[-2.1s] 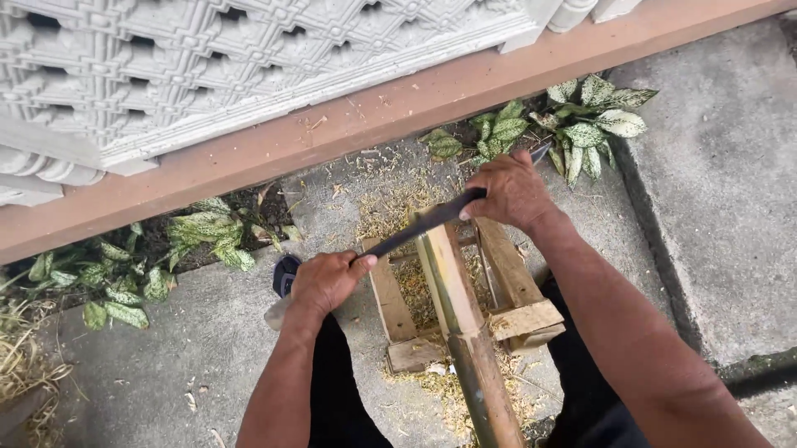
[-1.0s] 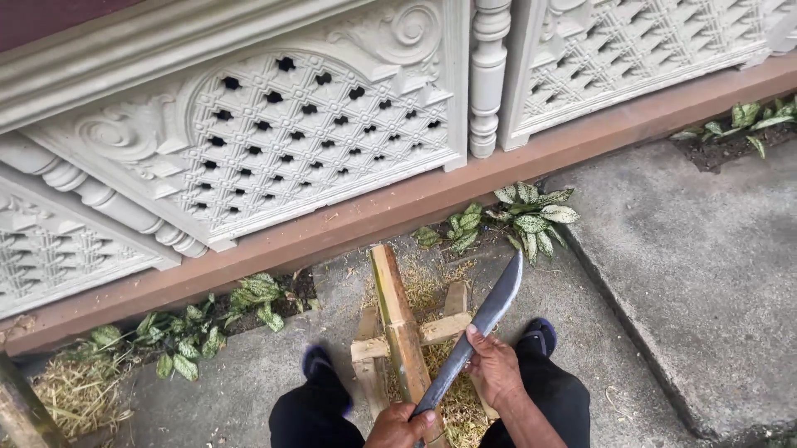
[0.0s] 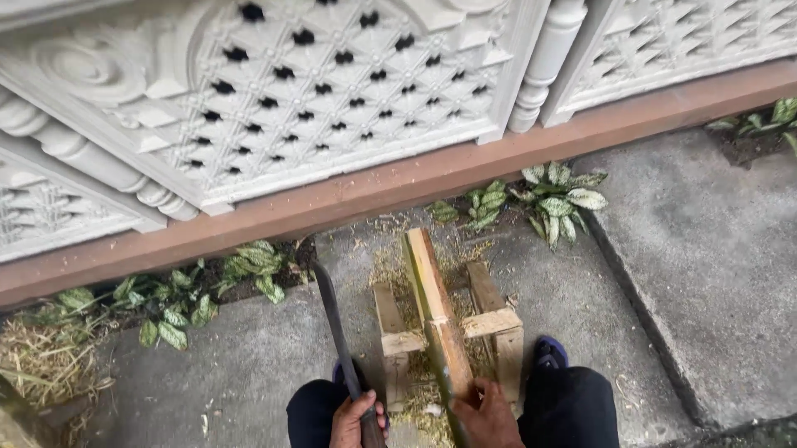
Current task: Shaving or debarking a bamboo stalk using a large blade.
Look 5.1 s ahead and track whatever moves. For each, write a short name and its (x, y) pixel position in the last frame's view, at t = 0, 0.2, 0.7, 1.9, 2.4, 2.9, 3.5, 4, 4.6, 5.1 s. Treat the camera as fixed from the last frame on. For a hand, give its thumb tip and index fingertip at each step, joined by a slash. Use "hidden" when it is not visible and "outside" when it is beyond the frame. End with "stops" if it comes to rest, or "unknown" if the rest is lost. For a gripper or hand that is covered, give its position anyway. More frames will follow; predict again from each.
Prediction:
machete with wooden handle: (346, 363) (349, 372) (393, 388) (376, 389) (391, 365) (406, 343) (395, 279) (396, 262) (398, 274) (414, 312)
partly shaved bamboo stalk: (443, 333) (437, 329) (438, 316) (426, 271) stops
left hand: (370, 397)/(371, 401) (378, 414)/(377, 418) (438, 447)/(438, 446) (422, 414)/(433, 420) unknown
right hand: (459, 407)/(478, 391) (441, 423)/(482, 396) (470, 428)/(490, 391) (579, 330)/(579, 313) (584, 333)/(584, 334) (547, 326)/(543, 319) (439, 238)/(442, 230) (448, 234)/(459, 222) (447, 250)/(462, 241) (459, 289)/(473, 271)

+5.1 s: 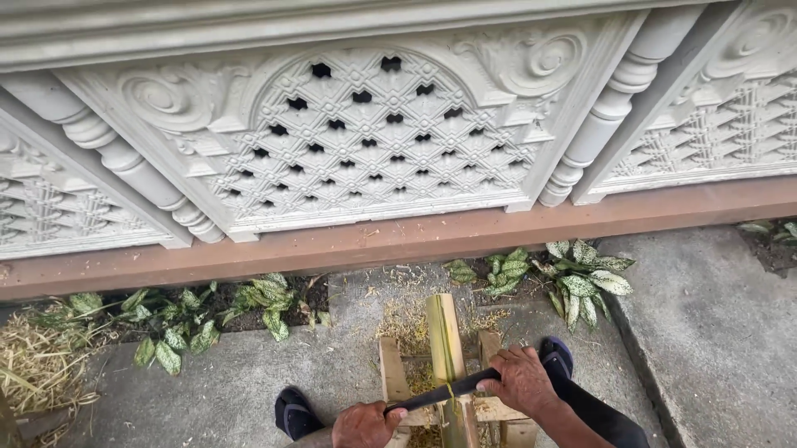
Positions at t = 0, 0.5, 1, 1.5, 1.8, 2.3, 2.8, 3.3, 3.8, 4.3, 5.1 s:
machete with wooden handle: (423, 399) (412, 353) (411, 364) (411, 407) (407, 346) (409, 417) (410, 426) (415, 442) (410, 379) (409, 352) (409, 356)
left hand: (402, 408)/(380, 420) (399, 358)/(382, 368) (397, 371)/(376, 383) (393, 415)/(370, 432) (393, 354)/(368, 370) (396, 425)/(367, 444) (399, 432)/outside outside (408, 385)/(378, 403) (403, 360)/(376, 377) (402, 366)/(377, 377)
right hand: (477, 386)/(495, 367) (469, 346)/(486, 337) (469, 358)/(486, 346) (471, 392)/(485, 382) (461, 338)/(480, 332) (477, 407)/(491, 396) (481, 411)/(500, 399) (491, 433)/(499, 409) (480, 374)/(497, 360) (470, 346)/(485, 334) (468, 345)/(484, 335)

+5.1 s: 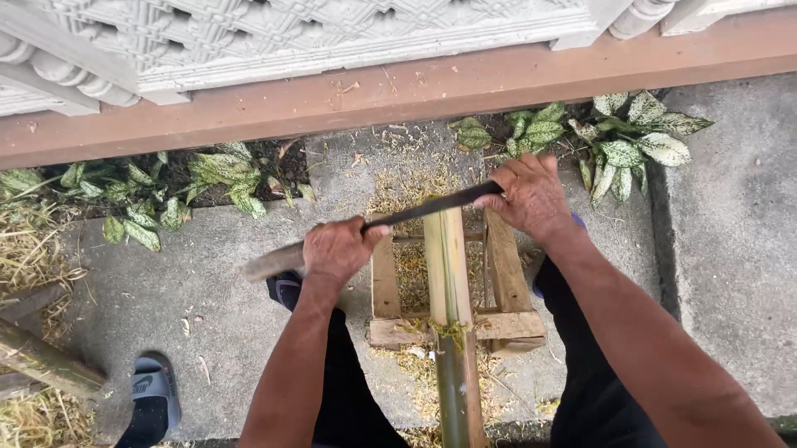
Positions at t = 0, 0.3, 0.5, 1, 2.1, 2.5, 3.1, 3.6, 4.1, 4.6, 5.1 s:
machete with wooden handle: (398, 217) (404, 318) (403, 278) (407, 246) (409, 270) (409, 273) (402, 301) (408, 296) (409, 273) (410, 255) (415, 276)
left hand: (389, 230)/(361, 238) (395, 329)/(363, 338) (383, 289)/(360, 300) (399, 254)/(371, 269) (397, 279)/(370, 300) (390, 286)/(365, 298) (387, 307)/(361, 314) (397, 303)/(366, 315) (402, 283)/(368, 306) (413, 262)/(379, 275) (410, 287)/(379, 302)
right hand: (475, 205)/(496, 190) (486, 314)/(506, 292) (476, 269)/(498, 254) (494, 236)/(515, 216) (484, 257)/(506, 241) (479, 263)/(495, 245) (478, 301)/(494, 285) (486, 289)/(498, 268) (489, 261)/(504, 243) (494, 257)/(503, 239) (498, 266)/(511, 251)

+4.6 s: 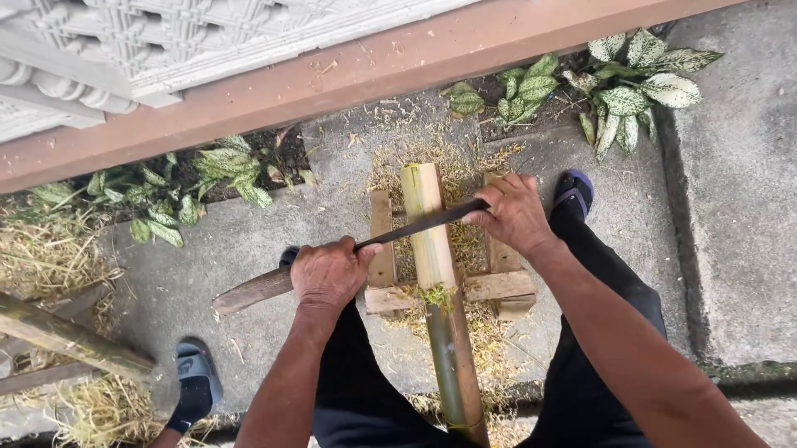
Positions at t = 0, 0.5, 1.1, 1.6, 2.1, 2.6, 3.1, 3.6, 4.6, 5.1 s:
machete with wooden handle: (381, 239) (388, 260) (389, 286) (391, 275) (382, 261) (382, 267) (388, 289) (386, 252) (381, 243) (384, 310)
left hand: (380, 246)/(351, 261) (383, 271)/(355, 288) (386, 292)/(359, 301) (381, 282)/(352, 294) (367, 275)/(346, 290) (369, 284)/(350, 291) (370, 297)/(349, 297) (370, 263)/(351, 281) (365, 257)/(342, 281) (373, 324)/(346, 333)
right hand: (469, 234)/(478, 215) (469, 243)/(484, 226) (479, 273)/(492, 259) (473, 264)/(491, 245) (454, 251)/(466, 235) (445, 259)/(461, 240) (454, 294)/(465, 277) (463, 222)/(481, 214) (449, 224)/(464, 210) (468, 291)/(478, 271)

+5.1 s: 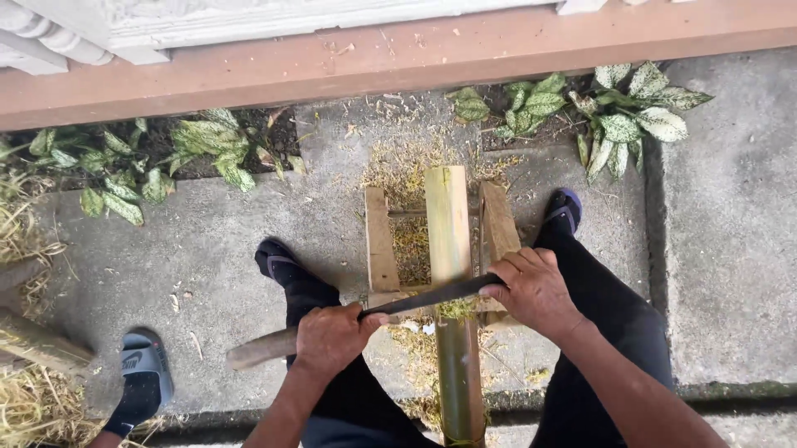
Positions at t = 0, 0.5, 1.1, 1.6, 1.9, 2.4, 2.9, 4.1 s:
machete with wooden handle: (396, 306) (413, 294) (408, 215) (404, 181) (415, 240) (411, 203) (414, 222) (412, 208)
left hand: (384, 320)/(353, 329) (359, 319)/(333, 317) (354, 236)/(328, 231) (351, 207)/(329, 211) (357, 256)/(332, 261) (356, 229)/(337, 225) (360, 250)/(348, 249) (353, 233)/(334, 226)
right hand: (483, 292)/(493, 273) (517, 261)/(513, 254) (502, 187)/(500, 169) (504, 150)/(496, 143) (513, 199)/(507, 188) (499, 165)/(513, 174) (500, 168)/(503, 164) (505, 173)/(512, 174)

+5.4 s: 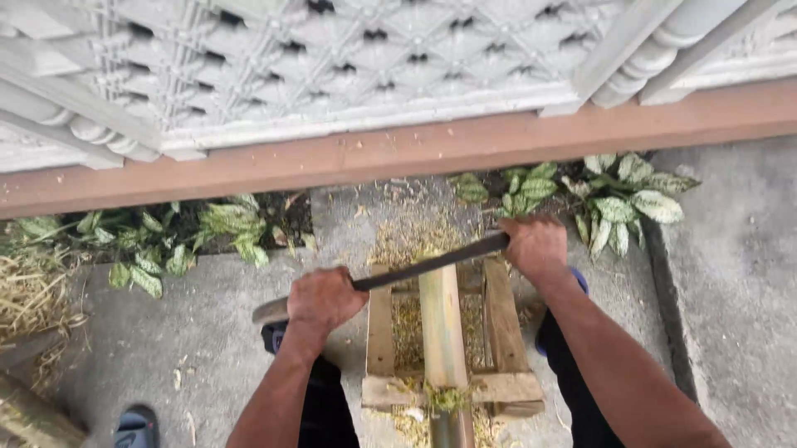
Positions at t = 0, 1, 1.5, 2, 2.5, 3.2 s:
machete with wooden handle: (416, 269) (400, 268) (309, 351) (295, 423) (299, 424) (433, 316)
partly shaved bamboo stalk: (443, 351) (443, 351) (443, 351) (443, 351) (443, 351) (450, 369)
left hand: (356, 292)/(342, 293) (362, 306)/(349, 301) (362, 426)/(369, 433) outside (351, 447)/outside (405, 358)/(401, 378)
right hand: (502, 233)/(507, 232) (483, 214)/(480, 189) (434, 222)/(435, 222) (457, 377)/(449, 349) (449, 408)/(440, 367) outside/(479, 415)

